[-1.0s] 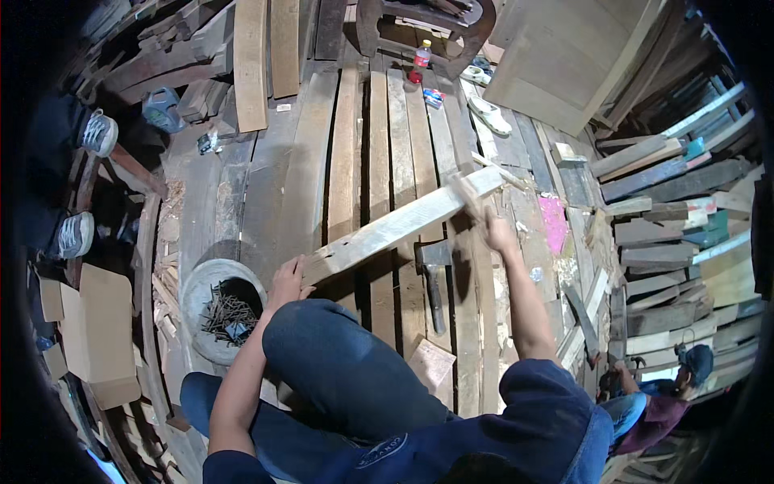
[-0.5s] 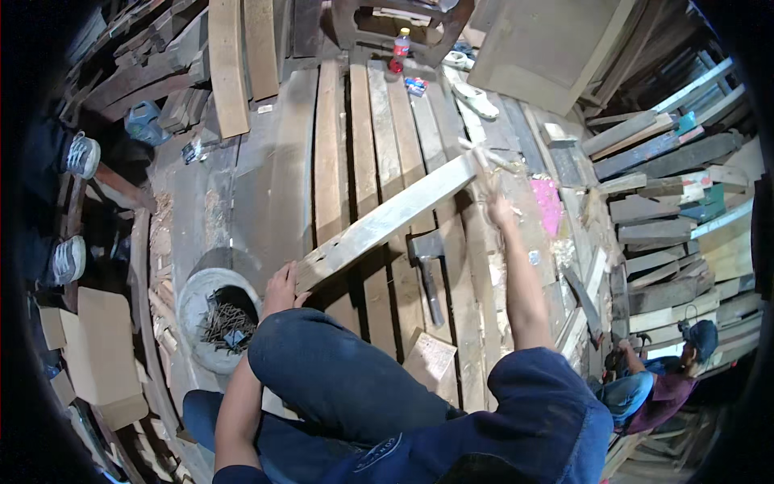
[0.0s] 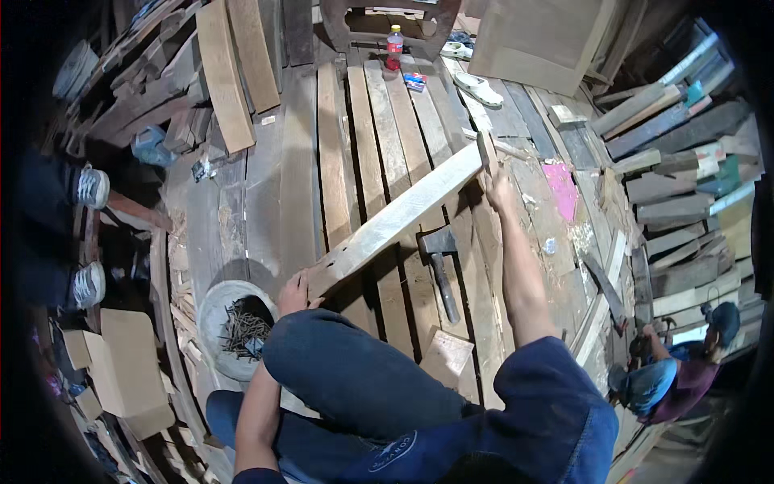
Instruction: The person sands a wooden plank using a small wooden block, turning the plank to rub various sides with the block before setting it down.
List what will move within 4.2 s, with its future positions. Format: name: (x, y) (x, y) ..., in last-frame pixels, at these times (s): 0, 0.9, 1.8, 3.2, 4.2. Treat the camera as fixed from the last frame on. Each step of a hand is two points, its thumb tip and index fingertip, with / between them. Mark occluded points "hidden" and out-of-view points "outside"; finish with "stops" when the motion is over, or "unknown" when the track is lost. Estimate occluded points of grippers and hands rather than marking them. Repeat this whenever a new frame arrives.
small wooden sanding block: (487, 152) (490, 151) (462, 274) (466, 280) (466, 280)
left hand: (319, 302)/(304, 269) (312, 302)/(296, 271) (269, 307)/(256, 290) (280, 316)/(268, 300) (218, 377)/(221, 372)
right hand: (485, 176)/(495, 176) (485, 169)/(497, 159) (456, 300)/(469, 277) (428, 304)/(443, 275) (445, 330)/(454, 304)

